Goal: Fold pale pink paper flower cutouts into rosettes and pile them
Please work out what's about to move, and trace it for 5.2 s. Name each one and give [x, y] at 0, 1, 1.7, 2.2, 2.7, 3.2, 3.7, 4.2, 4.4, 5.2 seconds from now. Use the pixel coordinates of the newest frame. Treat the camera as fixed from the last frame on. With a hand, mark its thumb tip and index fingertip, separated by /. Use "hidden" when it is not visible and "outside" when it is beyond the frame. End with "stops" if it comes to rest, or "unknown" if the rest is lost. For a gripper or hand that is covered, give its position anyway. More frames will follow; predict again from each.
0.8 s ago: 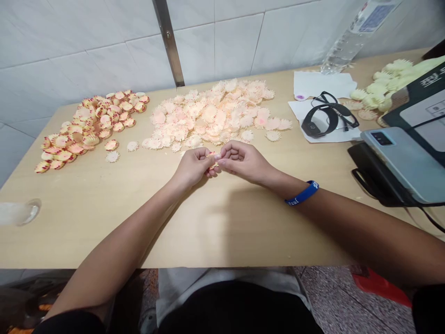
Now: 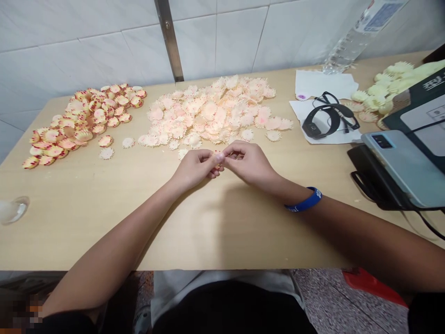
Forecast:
red-edged cream flower cutout: [218, 160] [224, 167] [217, 159] [216, 153] [213, 148] [217, 157] [220, 166] [221, 164] [225, 165] [220, 161]
pale pink flower cutout: hidden hidden [228, 161] [232, 161] [224, 163] [233, 161] [233, 159] [233, 156] [237, 153] hidden
left hand: [229, 155]/[218, 169] [217, 168]/[214, 177] [210, 161]/[214, 160] [219, 156]/[222, 156] [219, 151]/[215, 161] [217, 158]/[220, 152] [221, 159]/[219, 161] [219, 158]/[218, 162] [221, 160]/[224, 163] [219, 162]/[220, 171]
right hand: [219, 159]/[221, 160] [232, 168]/[235, 170] [222, 161]/[230, 166] [226, 158]/[234, 165] [218, 156]/[230, 170] [224, 159]/[237, 166] [224, 156]/[230, 165] [224, 154]/[224, 160] [226, 153]/[226, 159] [226, 155]/[220, 160]

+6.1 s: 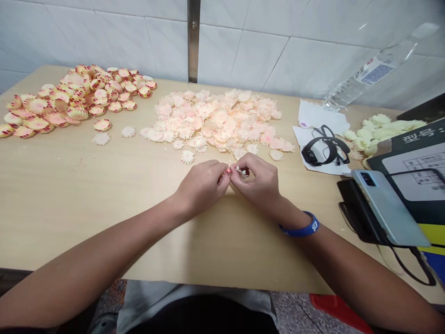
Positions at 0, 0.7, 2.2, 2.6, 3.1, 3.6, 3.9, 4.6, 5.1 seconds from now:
red-edged cream flower cutout: [227, 172] [225, 169] [215, 157] [225, 170] [227, 173] [225, 172] [227, 174] [234, 165] [236, 164]
pale pink flower cutout: [243, 172] [261, 154] hidden hidden hidden hidden hidden hidden hidden
left hand: [226, 172]/[220, 186] [225, 169]/[220, 184] [219, 150]/[215, 155] [224, 160]/[228, 160] [222, 163]/[223, 166] [223, 163]/[220, 169] [230, 167]/[221, 170] [236, 163]/[224, 167] [238, 166]/[224, 167]
right hand: [235, 166]/[238, 177] [249, 151]/[253, 156] [252, 144]/[252, 129] [222, 165]/[226, 176] [226, 165]/[230, 178] [225, 167]/[221, 170] [226, 168]/[223, 171] [224, 167]/[223, 166] [225, 168]/[224, 167]

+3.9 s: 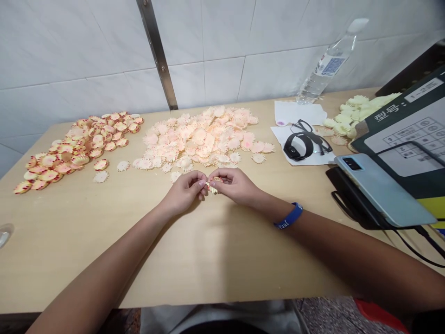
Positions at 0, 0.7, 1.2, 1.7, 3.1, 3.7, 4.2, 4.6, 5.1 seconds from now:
red-edged cream flower cutout: [211, 187] [216, 178] [217, 177] [217, 179] [218, 195] [220, 195] [220, 197] [213, 181] [214, 175]
left hand: [212, 181]/[206, 185] [214, 177]/[207, 182] [216, 179]/[207, 182] [215, 180]/[208, 184] [196, 170]/[194, 178] [195, 170]/[193, 178] [194, 169]/[192, 177] [193, 172]/[198, 171] [203, 178]/[205, 181]
right hand: [208, 182]/[208, 186] [207, 181]/[209, 180] [208, 183]/[209, 181] [207, 186]/[209, 184] [220, 194]/[223, 203] [225, 198]/[225, 202] [222, 199]/[223, 201] [209, 185]/[216, 189] [202, 179]/[211, 180]

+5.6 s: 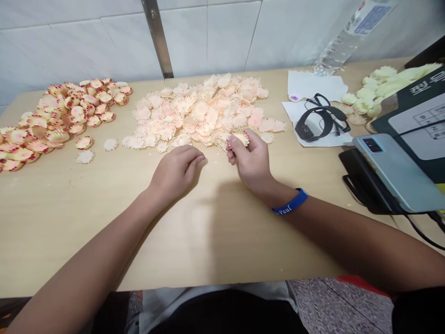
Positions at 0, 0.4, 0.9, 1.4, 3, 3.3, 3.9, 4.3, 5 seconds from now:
red-edged cream flower cutout: [239, 140] [235, 140] [220, 153] [224, 166] [363, 161] [381, 221] [137, 206] [107, 182] [193, 194]
left hand: [201, 157]/[203, 165] [220, 176]/[225, 167] [202, 166]/[205, 158] [190, 172]/[196, 159] outside/[314, 283] [273, 277]/[267, 231] outside [67, 314]/[65, 279] [39, 208]/[34, 197]
right hand: [225, 135]/[232, 143] [230, 133]/[229, 143] [221, 148]/[219, 158] [226, 160]/[220, 169] [368, 145]/[337, 151] [407, 219]/[365, 204] [138, 204]/[133, 197] [125, 176]/[112, 174] [195, 192]/[184, 192]

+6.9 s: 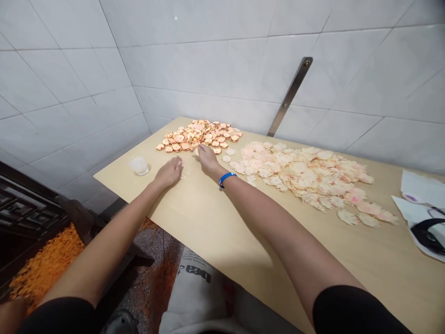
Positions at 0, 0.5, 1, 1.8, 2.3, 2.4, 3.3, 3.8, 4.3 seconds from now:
red-edged cream flower cutout: [196, 152] [199, 159] [184, 171] [211, 155] [207, 156] [245, 171] [328, 202] stops
left hand: [183, 161]/[185, 160] [178, 160]/[183, 161] [175, 166]/[176, 164] [174, 160]/[172, 158] [182, 143]/[186, 140] [202, 148]/[204, 146] [316, 197]/[316, 198] [314, 197]/[313, 199] [313, 198]/[313, 201]
right hand: [198, 150]/[192, 155] [197, 157]/[196, 161] [189, 165]/[189, 168] [210, 155]/[209, 153] [206, 151]/[204, 155] [242, 163]/[239, 167] [325, 197]/[327, 197] [324, 198]/[328, 193] [321, 199]/[325, 194]

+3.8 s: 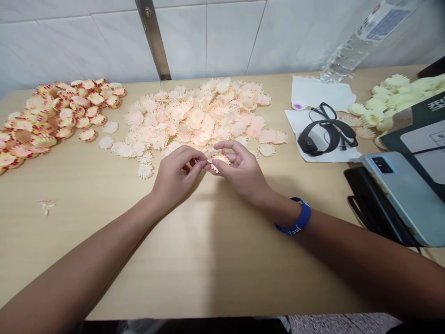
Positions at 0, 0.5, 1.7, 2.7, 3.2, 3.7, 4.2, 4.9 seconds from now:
red-edged cream flower cutout: [218, 163] [218, 163] [199, 164] [199, 166] [196, 163] [198, 168] [203, 173] [210, 169]
left hand: [204, 161]/[205, 164] [204, 164]/[205, 167] [206, 165]/[211, 171] [209, 153]/[195, 176] [211, 164]/[205, 166] [205, 151]/[197, 181] [211, 154]/[207, 182] [212, 171]/[210, 183]
right hand: [210, 161]/[215, 150] [209, 162]/[213, 152] [205, 162]/[206, 165] [209, 161]/[207, 162] [209, 165]/[210, 166] [206, 168]/[209, 167] [205, 172]/[204, 172] [214, 164]/[217, 170]

